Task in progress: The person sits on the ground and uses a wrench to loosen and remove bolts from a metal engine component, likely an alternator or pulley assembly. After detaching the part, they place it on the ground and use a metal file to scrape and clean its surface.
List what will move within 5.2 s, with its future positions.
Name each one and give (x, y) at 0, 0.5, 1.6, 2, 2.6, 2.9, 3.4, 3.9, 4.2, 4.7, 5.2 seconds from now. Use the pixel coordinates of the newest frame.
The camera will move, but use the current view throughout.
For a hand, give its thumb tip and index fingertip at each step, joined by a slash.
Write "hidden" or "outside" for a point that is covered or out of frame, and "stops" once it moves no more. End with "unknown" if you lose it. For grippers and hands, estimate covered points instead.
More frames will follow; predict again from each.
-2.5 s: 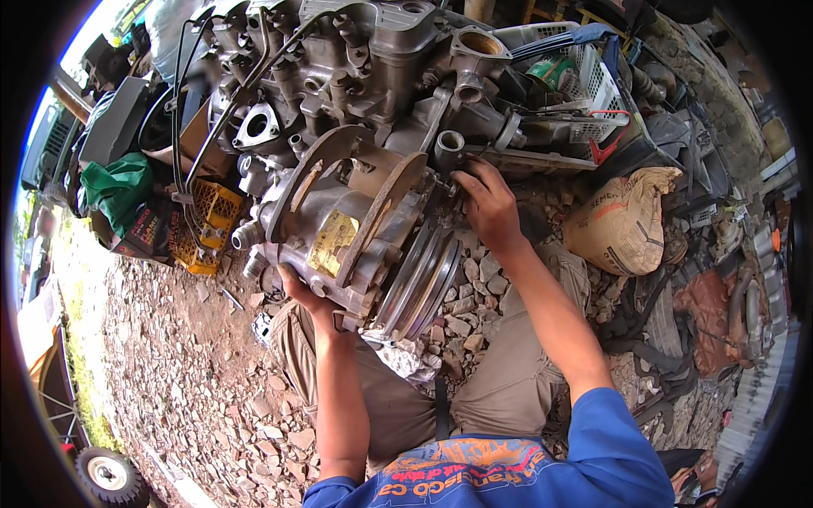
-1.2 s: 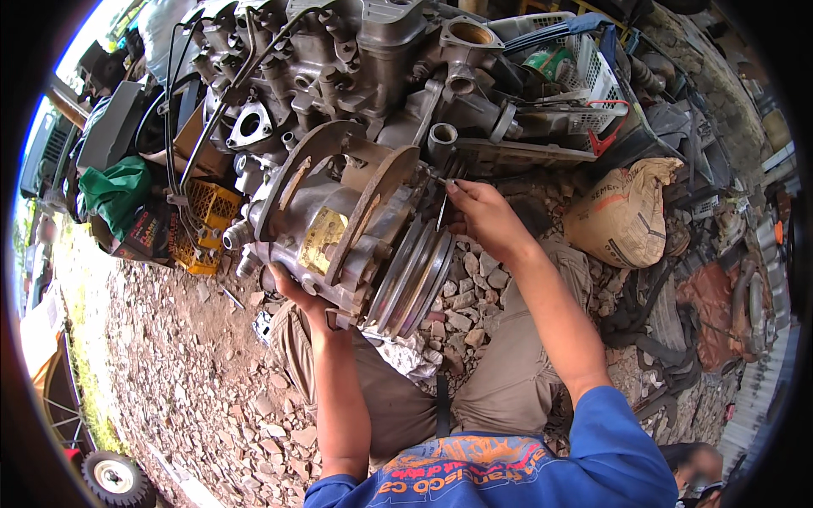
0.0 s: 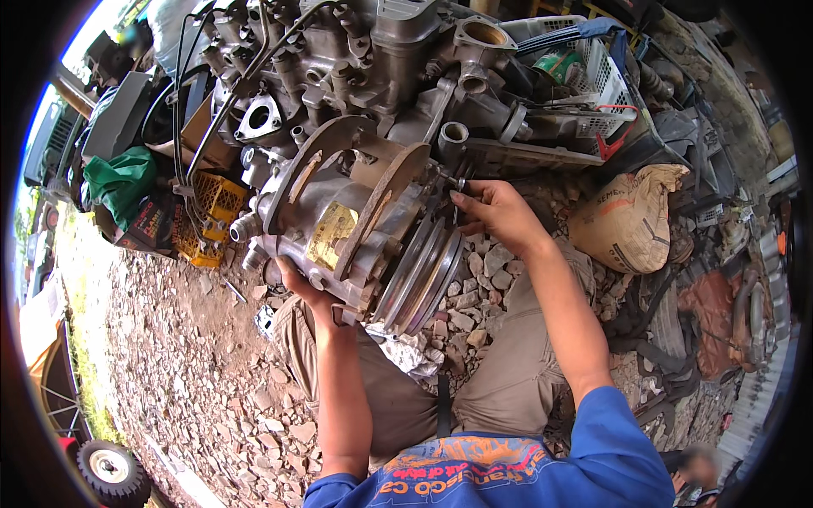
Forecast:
left hand: (271, 259)/(294, 229) (270, 265)/(310, 222) (277, 255)/(296, 222) (276, 253)/(296, 220) (274, 256)/(300, 224) (278, 257)/(305, 228) (277, 257)/(307, 223) (276, 259)/(300, 223) (273, 261)/(297, 225) (284, 258)/(302, 218) (278, 258)/(304, 220)
right hand: (456, 194)/(446, 201) (449, 196)/(443, 201) (456, 197)/(456, 176) (451, 185)/(460, 173) (457, 172)/(457, 168) (462, 169)/(461, 165) (461, 177)/(458, 173) (462, 177)/(453, 182) (458, 175)/(451, 196) (460, 173)/(459, 183) (453, 179)/(458, 183)

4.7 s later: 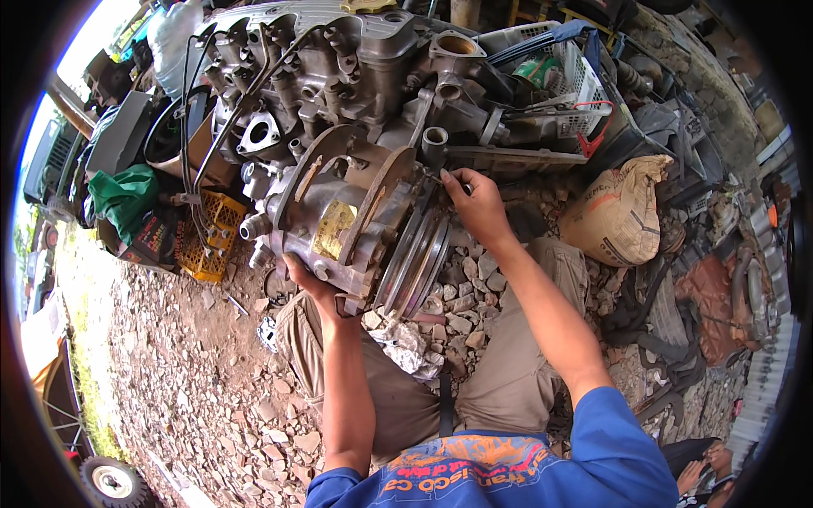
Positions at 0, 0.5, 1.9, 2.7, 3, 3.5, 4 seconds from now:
right hand: (443, 175)/(444, 185) (437, 181)/(443, 185) (440, 184)/(450, 187) (441, 194)/(451, 190) (444, 192)/(454, 187) (447, 195)/(454, 188) (452, 194)/(460, 185)

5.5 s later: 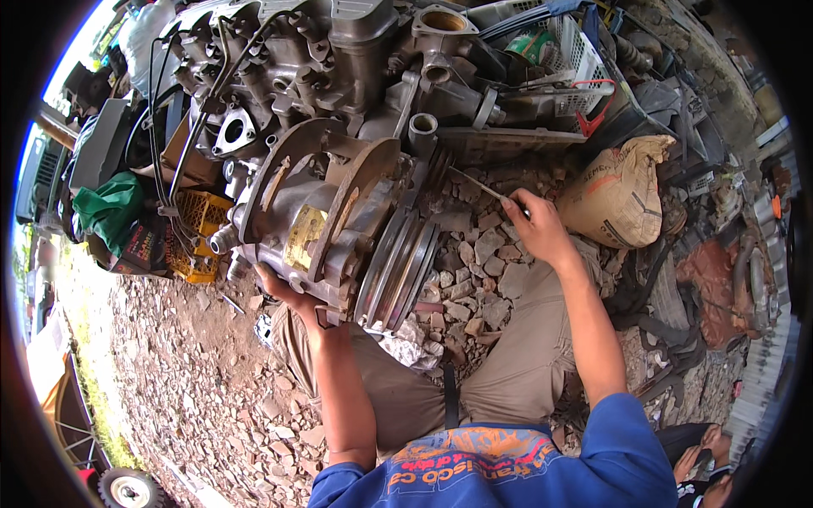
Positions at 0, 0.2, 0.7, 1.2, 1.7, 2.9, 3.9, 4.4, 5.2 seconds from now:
metal compressor with pulley and bracket: (328, 230) (326, 230) (329, 230) (327, 232) (329, 240) (463, 330) (447, 363) (436, 375) (440, 373)
long steel bolt: (483, 188) (458, 254) (436, 304) hidden hidden hidden hidden hidden hidden
left hand: (252, 273)/(278, 227) (250, 268)/(285, 227) (250, 267)/(261, 227) (251, 274)/(289, 230) (264, 277)/(302, 247) (423, 384)/(435, 366) (431, 400)/(431, 383) (427, 404)/(439, 398) (425, 392)/(429, 388)
right hand: (505, 207)/(513, 208) (473, 258)/(477, 251) (448, 323)/(456, 300) (456, 174)/(437, 183) (422, 223)/(406, 214) (552, 319)/(515, 294) (494, 355)/(475, 346) (475, 361)/(461, 359) (494, 365)/(490, 360)

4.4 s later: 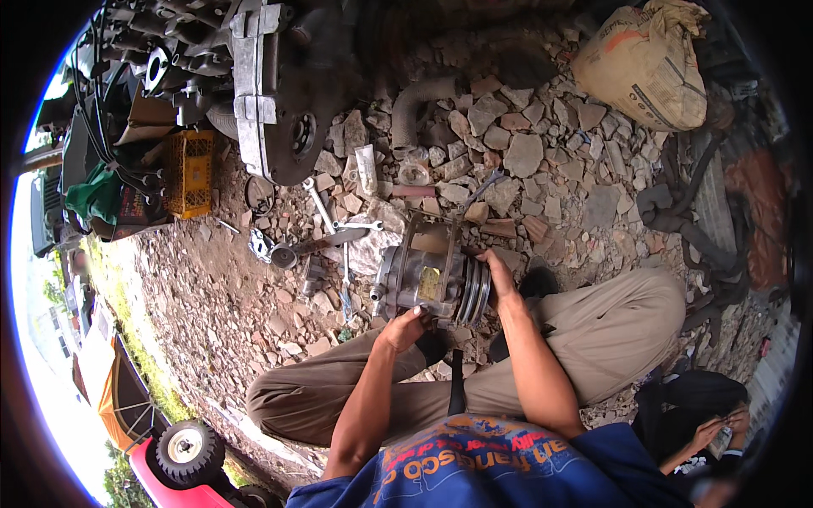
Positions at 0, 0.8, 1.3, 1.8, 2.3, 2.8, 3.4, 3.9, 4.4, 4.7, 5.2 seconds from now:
metal compressor with pulley and bracket: (432, 273) (434, 271) (427, 272) (418, 268) (414, 278) (431, 287) (416, 308) stops
long steel bolt: hidden hidden hidden hidden hidden hidden hidden (429, 211) (397, 210) (387, 198) (368, 217)
left hand: (419, 309)/(439, 301) (419, 295)/(429, 288) (394, 302)/(421, 287) (395, 286)/(419, 282) (393, 293)/(422, 286) (413, 306)/(409, 314) (395, 333)/(389, 336) (354, 232)/(352, 230) (403, 224)/(391, 204) (383, 211)/(381, 196) (352, 233)/(343, 227)
right hand: (481, 255)/(466, 253) (498, 262)/(496, 255) (455, 274)/(465, 252) (433, 274)/(449, 248) (413, 277)/(431, 254) (405, 226)/(404, 216) (447, 223)/(460, 211) (435, 221)/(441, 209) (412, 207)/(403, 199) (393, 199)/(389, 189) (381, 213)/(376, 212)

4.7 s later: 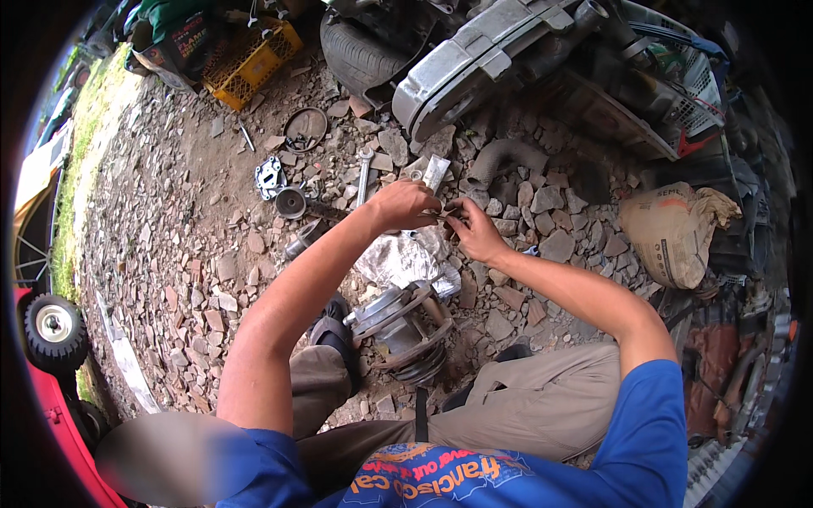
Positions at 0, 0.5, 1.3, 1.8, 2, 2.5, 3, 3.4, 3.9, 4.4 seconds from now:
long steel bolt: (442, 213) (417, 217) (436, 188) (419, 206) (401, 222) (391, 220) (385, 205) (363, 193) (380, 184) (390, 170)
left hand: (431, 222)/(437, 209) (394, 223)/(387, 212) (408, 199)/(408, 181) (392, 221)/(398, 204) (376, 241)/(381, 223) (378, 218)/(378, 214) (374, 186)/(385, 189) (375, 197)/(381, 208) (383, 196)/(385, 201) (364, 174)/(372, 183)
right hand: (447, 218)/(447, 207) (432, 223)/(424, 219) (471, 216)/(463, 208) (449, 232)/(446, 219) (429, 234)/(426, 227) (411, 238)/(407, 235) (405, 219)/(399, 219) (383, 212)/(385, 209) (385, 206)/(390, 198) (389, 192)/(400, 176)

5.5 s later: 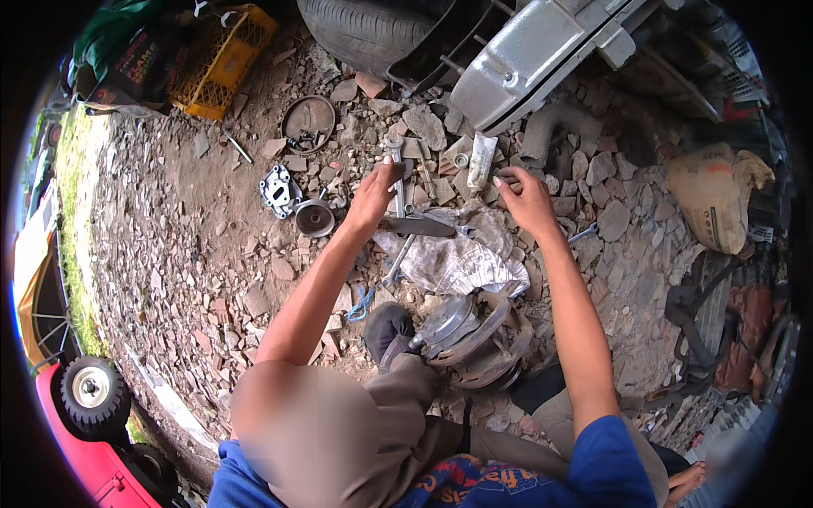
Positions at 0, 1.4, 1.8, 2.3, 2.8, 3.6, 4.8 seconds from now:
metal compressor with pulley and bracket: (473, 340) (490, 344) (490, 344) (517, 345) (526, 331) (531, 347) (521, 337)
left hand: (388, 161)/(401, 168) (485, 336)/(486, 297) (489, 325)/(479, 312) (475, 378)/(474, 354) (483, 376)/(486, 345) (465, 309)/(483, 272) (509, 301)/(511, 282)
right hand: (500, 183)/(505, 174) (547, 302)/(551, 296) (529, 313)/(526, 315) (540, 370)/(541, 365) (549, 360)/(562, 332) (583, 343)/(594, 318) (514, 374)/(516, 338)

